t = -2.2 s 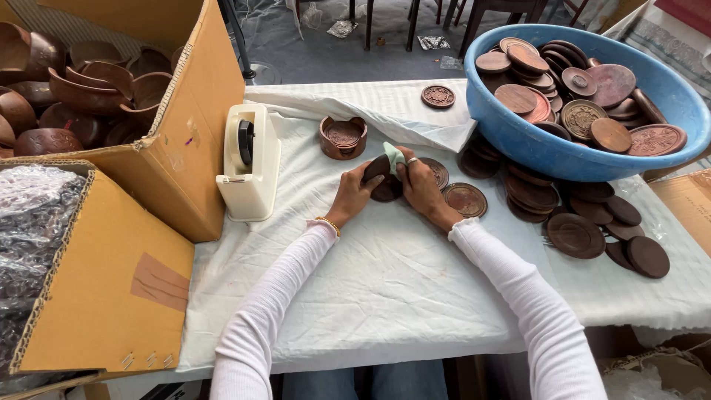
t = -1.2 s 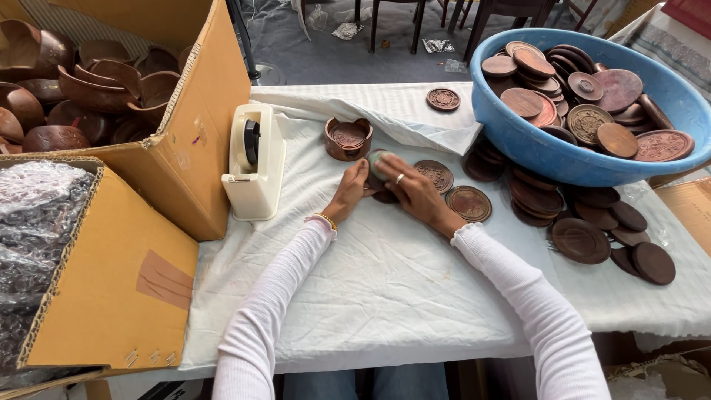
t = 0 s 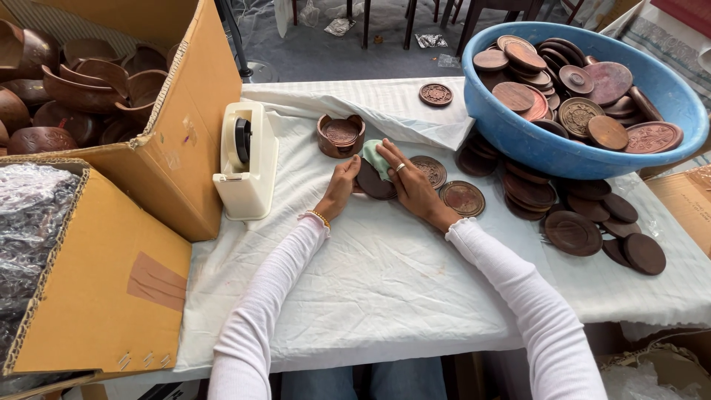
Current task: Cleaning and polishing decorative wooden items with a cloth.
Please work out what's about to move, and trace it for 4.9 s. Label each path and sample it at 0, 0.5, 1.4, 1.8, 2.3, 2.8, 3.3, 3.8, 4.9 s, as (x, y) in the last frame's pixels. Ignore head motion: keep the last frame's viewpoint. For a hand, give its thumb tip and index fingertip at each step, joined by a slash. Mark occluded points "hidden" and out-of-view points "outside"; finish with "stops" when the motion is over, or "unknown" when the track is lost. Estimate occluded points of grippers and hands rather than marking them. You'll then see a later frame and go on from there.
light green cloth: (375, 157) (376, 160) (365, 170) (369, 164) (372, 160) (372, 157) (373, 153) (371, 157) (368, 165)
round dark wooden coaster: (375, 178) (376, 184) (364, 159) (373, 178) stops
left hand: (357, 155)/(366, 172) (364, 160)/(376, 174) (340, 150)/(356, 149) (355, 157)/(371, 160) (330, 147)/(374, 153) (332, 148)/(378, 159) (336, 148)/(379, 155) (335, 147)/(377, 151) (340, 150)/(380, 154)
right hand: (389, 170)/(378, 145) (390, 170)/(379, 147) (381, 184)/(361, 167) (384, 175)/(371, 154) (387, 172)/(374, 148) (386, 171)/(375, 145) (388, 168)/(378, 142) (385, 176)/(367, 152) (372, 184)/(357, 159)

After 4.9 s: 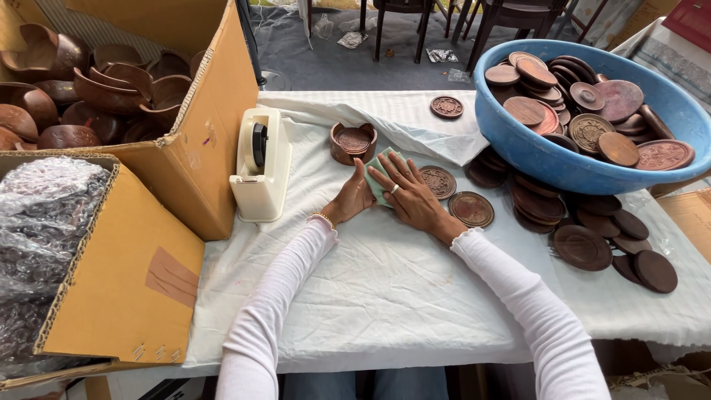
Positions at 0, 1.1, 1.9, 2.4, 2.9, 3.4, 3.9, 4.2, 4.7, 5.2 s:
light green cloth: (381, 174) (382, 175) (385, 169) (383, 172) (379, 169) (379, 172) (399, 175) (384, 185) (401, 172) (383, 170)
left hand: (354, 159)/(392, 164) (359, 159)/(395, 163) (352, 157)/(392, 159) (370, 170)/(392, 170) (389, 194)/(387, 168) (388, 196)/(388, 185) (392, 195)/(388, 170) (383, 198)/(386, 183) (393, 192)/(389, 179) (391, 201)/(389, 191)
right hand: (384, 193)/(371, 168) (388, 192)/(373, 169) (393, 179)/(386, 152) (390, 183)/(382, 155) (384, 188)/(375, 162) (388, 189)/(374, 170) (405, 171)/(398, 158) (389, 198)/(374, 186) (409, 171)/(403, 154) (384, 199)/(376, 171)

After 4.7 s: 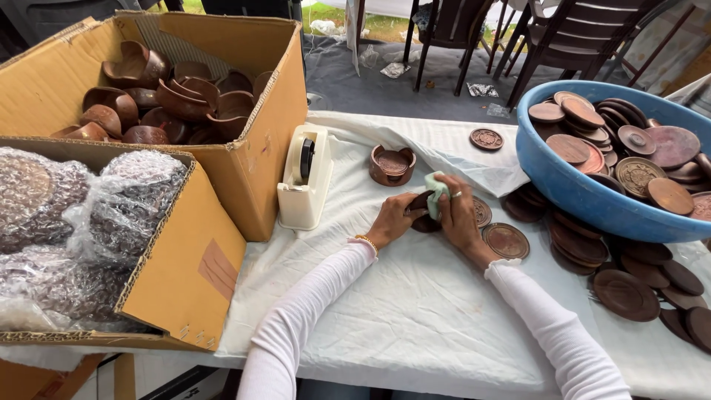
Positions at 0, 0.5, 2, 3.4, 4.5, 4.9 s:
light green cloth: (435, 192) (418, 188) (431, 190) (438, 191) (435, 188) (418, 197)
right hand: (443, 192)/(440, 174) (417, 216)/(412, 188) (435, 195)/(432, 178) (438, 198)/(441, 174) (435, 201)/(438, 176) (427, 209)/(423, 182)

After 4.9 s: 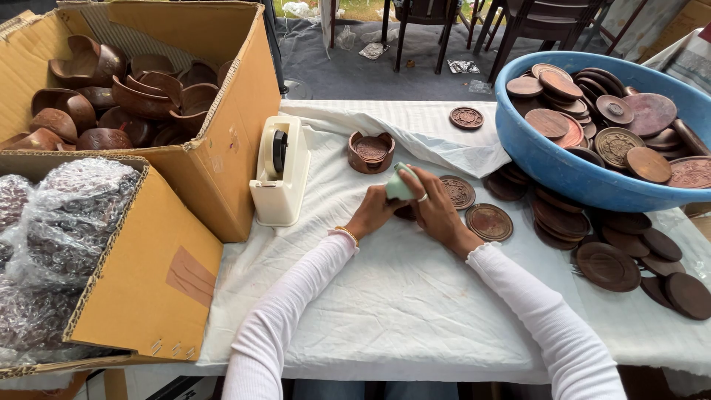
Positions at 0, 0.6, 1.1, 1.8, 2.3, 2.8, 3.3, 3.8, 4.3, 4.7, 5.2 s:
light green cloth: (400, 186) (396, 190) (402, 174) (402, 183) (410, 178) (403, 180) (410, 177) (390, 170) (412, 157) (412, 154) (402, 161)
round dark wooden coaster: (398, 197) (388, 176) (395, 189) (394, 186) (394, 185) (393, 182) (394, 182) (390, 168) (398, 174) stops
left hand: (407, 202)/(399, 195) (377, 169)/(391, 161) (381, 169)/(403, 177) (380, 166)/(400, 178) (377, 165)/(400, 174) (375, 163)/(396, 170) (377, 165)/(395, 168) (370, 161)/(388, 158) (385, 162)/(395, 173) (410, 196)/(411, 164) (406, 196)/(404, 163)
right hand: (410, 198)/(404, 170) (407, 202)/(398, 185) (415, 188)/(408, 169) (414, 196)/(403, 183) (417, 188)/(409, 174) (414, 193)/(403, 180) (418, 189)/(410, 177) (398, 181)/(393, 166) (414, 165)/(417, 150) (419, 164)/(417, 145) (410, 172)/(400, 152)

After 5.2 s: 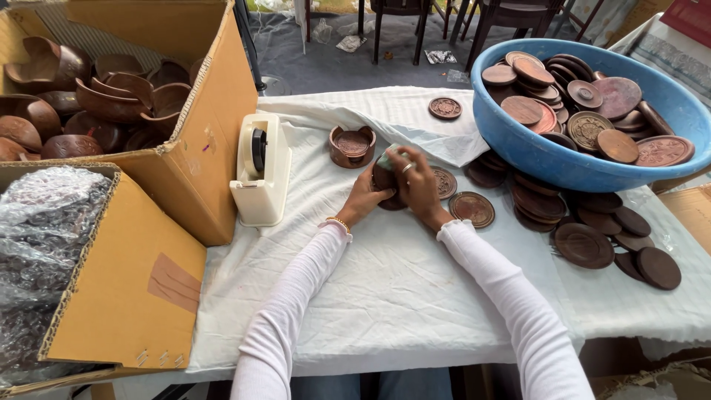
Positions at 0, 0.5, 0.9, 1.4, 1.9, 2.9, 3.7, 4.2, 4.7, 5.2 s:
light green cloth: (389, 158) (383, 170) (381, 167) (394, 165) (394, 165) (416, 152) (397, 154) (396, 150) (390, 156) (395, 153)
round dark wooden coaster: (386, 176) (385, 176) (386, 171) (348, 144) (352, 136) (370, 133) stops
round dark wooden coaster: (392, 198) (392, 198) (392, 198) (392, 198) (392, 198) (388, 168) (393, 165) stops
left hand: (394, 193)/(391, 160) (397, 199)/(391, 160) (387, 185)/(390, 174) (338, 137)/(338, 134) (342, 131)/(333, 118) (394, 182)/(391, 169) (396, 179)/(388, 160) (393, 178)/(388, 163) (386, 180)/(383, 162) (391, 175)/(386, 167)
right hand: (398, 169)/(387, 149) (390, 174)/(385, 155) (388, 175)/(384, 163) (394, 168)/(393, 157) (391, 168)/(391, 156) (416, 148)/(421, 142) (403, 160)/(400, 143) (401, 161)/(397, 145) (389, 170)/(389, 144) (397, 164)/(398, 143)

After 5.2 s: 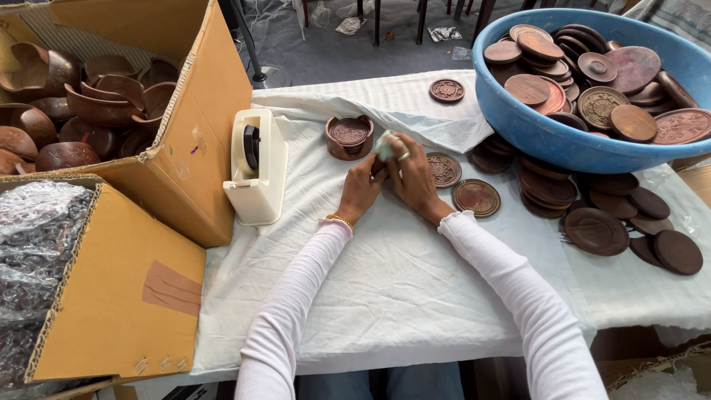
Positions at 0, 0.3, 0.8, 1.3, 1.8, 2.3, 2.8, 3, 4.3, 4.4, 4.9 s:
light green cloth: (386, 147) (394, 142) (395, 143) (376, 160) (373, 167) (375, 166) (376, 165) (391, 148) (390, 150) (395, 144) (382, 150)
right hand: (389, 158)/(389, 136) (395, 152)/(396, 138) (395, 152)/(397, 138) (380, 168)/(378, 147) (380, 173)/(372, 153) (381, 171)/(373, 147) (385, 177)/(369, 156) (392, 156)/(393, 140) (393, 158)/(389, 137) (396, 153)/(398, 139) (376, 170)/(365, 149)

